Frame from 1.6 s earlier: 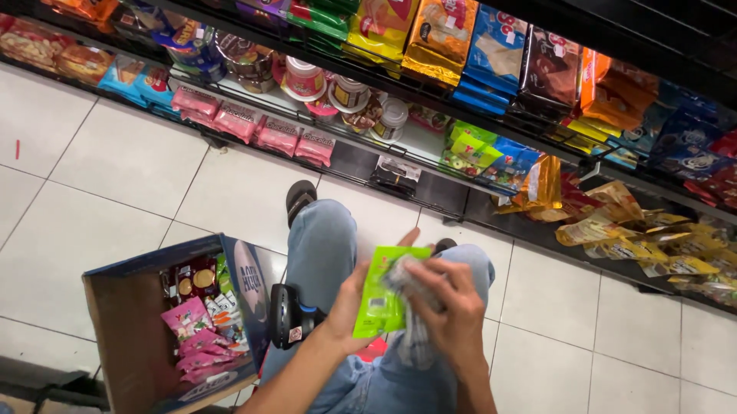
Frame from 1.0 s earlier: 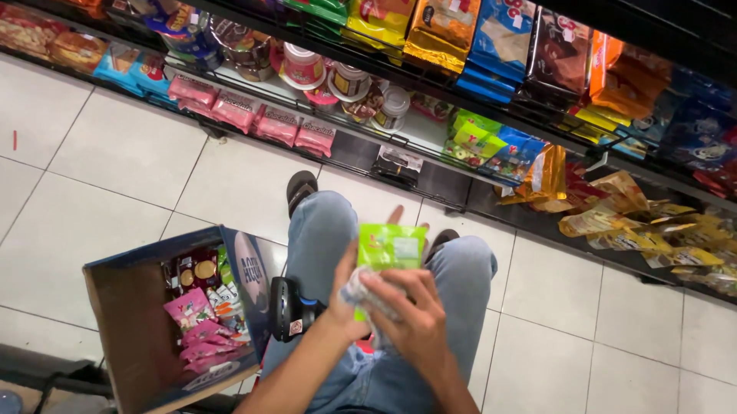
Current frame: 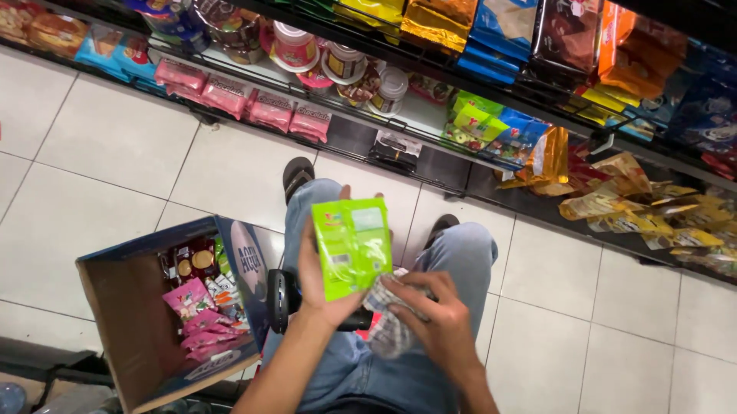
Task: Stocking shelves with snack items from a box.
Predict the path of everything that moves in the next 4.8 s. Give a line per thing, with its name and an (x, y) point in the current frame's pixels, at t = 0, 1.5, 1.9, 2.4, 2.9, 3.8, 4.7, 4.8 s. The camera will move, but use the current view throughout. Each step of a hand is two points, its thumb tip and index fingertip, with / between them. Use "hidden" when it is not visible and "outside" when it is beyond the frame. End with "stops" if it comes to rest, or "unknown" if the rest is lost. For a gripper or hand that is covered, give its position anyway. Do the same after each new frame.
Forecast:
green candy packet: (352, 247) (195, 248) (223, 252) (250, 189) (454, 225) (501, 148) stops
checkered cloth: (390, 316) (465, 305) (465, 305) (465, 305) (465, 322) (452, 303) stops
black barcode scanner: (294, 304) (334, 307) (321, 313) (319, 312) (343, 335) stops
left hand: (312, 213)/(349, 186) (160, 235)/(227, 172) (200, 216)/(244, 186) (219, 179)/(227, 166) (411, 192)/(407, 181) (472, 153)/(472, 136) (469, 151)/(460, 133) (467, 149)/(467, 131)
right hand: (396, 307)/(395, 276) (338, 341)/(338, 331) (329, 349)/(335, 314) (348, 331)/(347, 283) (486, 275)/(503, 249) (478, 306)/(494, 290) (474, 301)/(488, 285) (473, 301)/(486, 284)

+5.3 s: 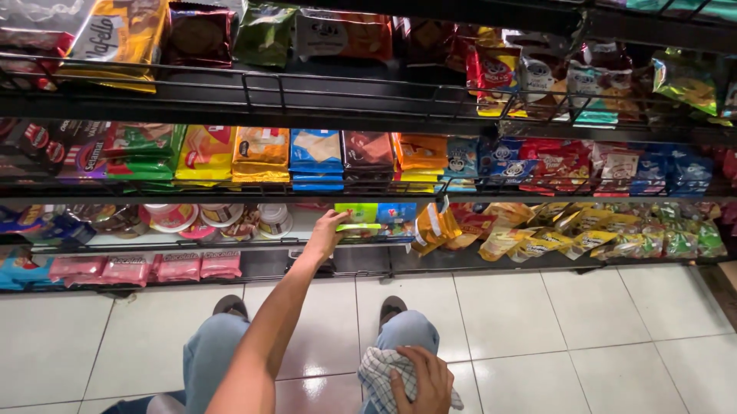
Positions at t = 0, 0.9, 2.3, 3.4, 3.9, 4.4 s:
checkered cloth: (391, 377) (389, 376) (392, 383) (379, 371) (377, 350) (375, 332)
left hand: (344, 234)/(351, 215) (358, 226)/(334, 211) (300, 262)/(289, 238) outside outside outside
right hand: (395, 372)/(402, 350) (394, 373)/(401, 351) (396, 379)/(404, 355) (370, 365)/(375, 344) unknown

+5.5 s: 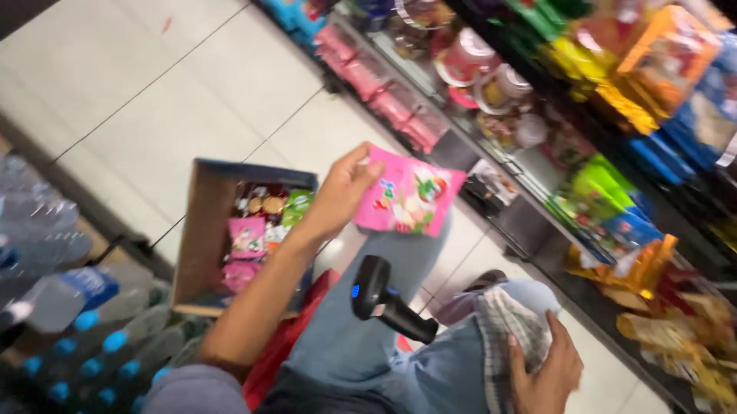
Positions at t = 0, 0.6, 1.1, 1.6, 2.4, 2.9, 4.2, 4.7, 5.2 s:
pink Yupi candy packet: (407, 193) (526, 296) (505, 283) (502, 290) (497, 282) (496, 285) (493, 284) (500, 294) (495, 304)
checkered cloth: (510, 339) outside (528, 360) (506, 324) (513, 326) (499, 317) (478, 330) (478, 343) (482, 329)
left hand: (380, 164)/(389, 159) (492, 289)/(513, 286) (456, 239)/(518, 259) (470, 283)/(504, 294) (464, 277)/(507, 277) (468, 274)/(507, 270) (446, 259)/(500, 274) (492, 279)/(502, 269) (475, 262)/(519, 284)
right hand: (513, 339)/(555, 315) (551, 316)/(545, 314) (511, 352)/(533, 320) (486, 331)/(512, 298) (492, 330)/(518, 295) (486, 320)/(513, 294) (481, 320)/(509, 291) (540, 312)/(539, 293) (492, 339)/(503, 306)

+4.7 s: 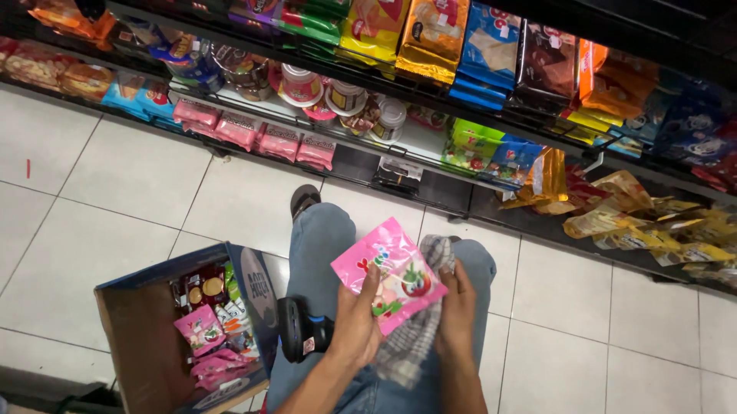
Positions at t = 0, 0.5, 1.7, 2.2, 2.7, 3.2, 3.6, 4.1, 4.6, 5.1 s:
pink Yupi candy packet: (389, 276) (390, 286) (402, 283) (381, 271) (375, 269) (324, 245) (250, 246) (243, 256) (280, 261) (282, 259)
checkered cloth: (417, 322) (400, 311) (405, 307) (412, 296) (415, 299) (518, 344) (472, 322) stops
black barcode scanner: (302, 330) (302, 330) (302, 330) (302, 330) (302, 330) (302, 330) (302, 330) (326, 325) (323, 328) (334, 327)
left hand: (373, 268)/(385, 253) (355, 260)/(402, 258) (342, 264)/(402, 246) (322, 261)/(370, 227) (358, 266)/(367, 228) (262, 246)/(319, 210) (186, 258)/(243, 206) (183, 269)/(247, 222) (224, 270)/(295, 229) (225, 270)/(297, 227)
right hand: (443, 268)/(437, 253) (400, 317)/(389, 286) (416, 279)/(415, 246) (427, 278)/(427, 246) (431, 268)/(436, 243) (530, 316)/(526, 287) (394, 338)/(396, 295) (339, 352)/(343, 322) (333, 357)/(332, 323) (337, 355)/(334, 329)

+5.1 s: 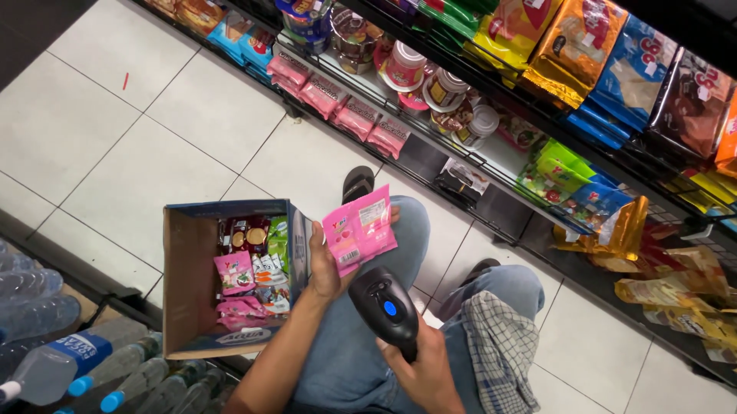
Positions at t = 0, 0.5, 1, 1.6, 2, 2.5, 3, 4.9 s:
pink Yupi candy packet: (359, 230) (313, 214) (386, 193) (521, 201) (532, 187) (519, 177) (531, 162) (531, 162)
checkered cloth: (502, 348) (502, 348) (502, 348) (497, 362) (483, 350) (470, 335) (473, 338) hidden
black barcode scanner: (386, 310) (373, 299) (386, 311) (380, 325) stops
left hand: (311, 224)/(379, 203) (294, 197)/(331, 179) (353, 174)/(365, 172) (497, 204)/(496, 191) (516, 177)/(520, 169) (504, 167)/(504, 150) (518, 203)/(505, 189) (252, 285)/(242, 291)
right hand: (383, 339)/(387, 313) (375, 330)/(388, 284) (428, 333)/(454, 280) (504, 378)/(533, 353) (492, 364)/(514, 355) (486, 348)/(492, 340) (479, 351)/(495, 339) unknown

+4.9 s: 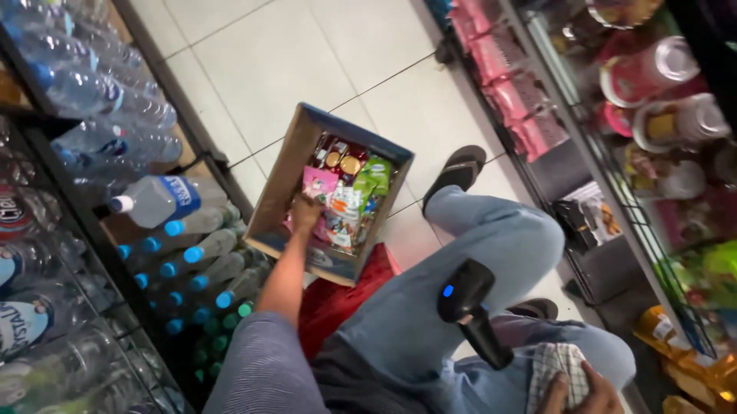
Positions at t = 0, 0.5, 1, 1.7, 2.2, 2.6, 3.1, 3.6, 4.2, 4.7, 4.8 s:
pink Yupi candy packet: (319, 184) (308, 183) (317, 172) (563, 256) (680, 409) (669, 374) (707, 408) outside outside outside outside
checkered cloth: hidden hidden (564, 375) outside outside outside outside outside outside (587, 408) (593, 411)
left hand: (318, 197)/(307, 197) (323, 193)/(324, 200) (321, 188)/(316, 185) (494, 268)/(483, 206) (545, 356)/(557, 333) (555, 302)/(565, 302) (558, 289)/(593, 317) (567, 349)/(595, 362) (559, 342)/(584, 354) (579, 314)/(618, 343) (576, 305)/(619, 342)

